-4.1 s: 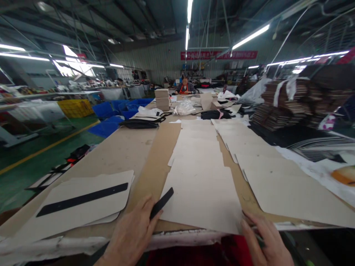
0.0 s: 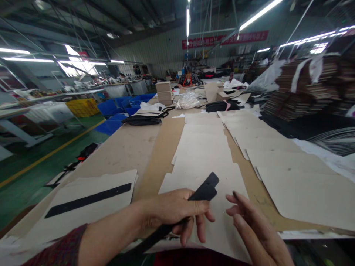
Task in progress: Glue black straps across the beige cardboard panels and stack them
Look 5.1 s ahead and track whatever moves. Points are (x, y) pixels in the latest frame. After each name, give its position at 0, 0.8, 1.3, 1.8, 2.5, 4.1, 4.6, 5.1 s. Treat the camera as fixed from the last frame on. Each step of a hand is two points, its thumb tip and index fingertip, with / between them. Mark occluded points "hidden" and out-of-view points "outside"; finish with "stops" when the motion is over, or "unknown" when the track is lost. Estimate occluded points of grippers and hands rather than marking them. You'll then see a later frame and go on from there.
bunch of black straps: (180, 214) (174, 229) (149, 209) (153, 198) (161, 193) (163, 204) (163, 191) (164, 192)
black strap: hidden (216, 208) (200, 230) (196, 208) (199, 203) (200, 209) stops
left hand: (214, 203)/(214, 224) (206, 220)/(205, 226) (163, 223)/(159, 227) (163, 201)/(163, 194) (166, 192)/(167, 186) (159, 206)/(166, 202) (164, 195)/(167, 190) (165, 195)/(167, 189)
right hand: (235, 218)/(232, 193) (235, 200)/(236, 204) (246, 235)/(241, 226) (236, 218)/(236, 214) (236, 212)/(235, 208) unknown

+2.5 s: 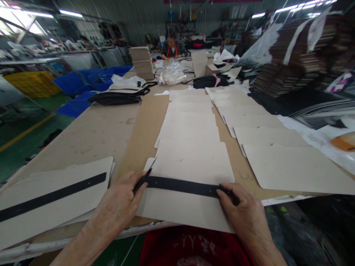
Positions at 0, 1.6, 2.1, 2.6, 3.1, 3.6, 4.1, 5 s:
bunch of black straps: (141, 182) (143, 194) (145, 178) (146, 179) (106, 217) (147, 201) (144, 222) (127, 195)
black strap: (184, 186) (185, 193) (185, 189) (186, 189) (189, 189) (185, 187) (179, 195) hidden
beige cardboard panel: (186, 192) (186, 192) (186, 192) (186, 192) (186, 192) (186, 192) (180, 199) (179, 165)
left hand: (146, 181)/(149, 173) (138, 196)/(148, 190) (146, 183)/(149, 176) (146, 183)/(150, 176) (142, 190)/(157, 182) (136, 203)/(158, 185) (140, 229)/(156, 196) (136, 198)/(145, 190)

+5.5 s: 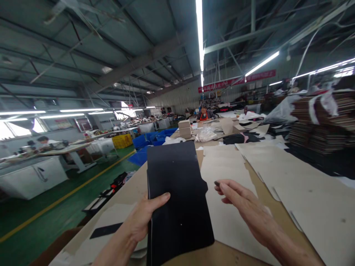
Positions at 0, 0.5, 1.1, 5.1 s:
beige cardboard panel: (177, 201) (183, 199) (189, 199) (128, 225)
left hand: (173, 196)/(174, 190) (177, 200)/(176, 189) (182, 206)/(181, 195) (209, 252)/(209, 263)
right hand: (221, 182)/(215, 186) (201, 167)/(210, 170) (213, 157)/(222, 177) (251, 256)/(243, 254)

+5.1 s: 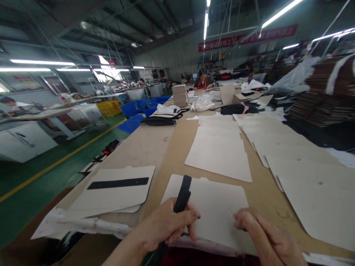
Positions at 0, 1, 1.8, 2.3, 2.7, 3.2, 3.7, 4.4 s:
bunch of black straps: (179, 207) (192, 207) (167, 230) (157, 201) (166, 195) (169, 190) (167, 206) (172, 188)
black strap: hidden hidden (204, 252) (198, 207) (203, 202) stops
left hand: (198, 213)/(196, 219) (209, 219)/(206, 244) (177, 260)/(176, 262) (167, 201)/(166, 200) (172, 195)/(171, 193) (173, 191)/(171, 188) (173, 204)/(173, 198) (172, 193)/(172, 188)
right hand: (239, 216)/(230, 214) (211, 218)/(203, 199) (230, 247)/(230, 258) (239, 212)/(237, 213) (238, 208)/(237, 207) (239, 207)/(236, 207) (236, 210)/(236, 208) (236, 212)/(236, 210)

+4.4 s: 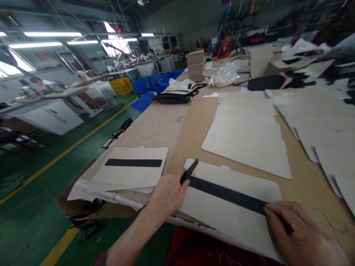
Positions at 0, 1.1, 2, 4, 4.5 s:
bunch of black straps: (187, 174) (189, 176) (188, 200) (139, 163) (210, 150)
black strap: (226, 194) (227, 194) (225, 194) (131, 162) (128, 163)
beige cardboard panel: (229, 199) (229, 199) (229, 199) (129, 166) (126, 169)
left hand: (187, 180)/(188, 173) (187, 181)/(190, 179) (177, 196)/(195, 183) (151, 163)/(152, 167) (201, 156)/(205, 153)
right hand: (268, 212)/(266, 208) (268, 212)/(266, 208) (288, 236)/(260, 205) (244, 161)/(245, 146) (273, 177)/(276, 167)

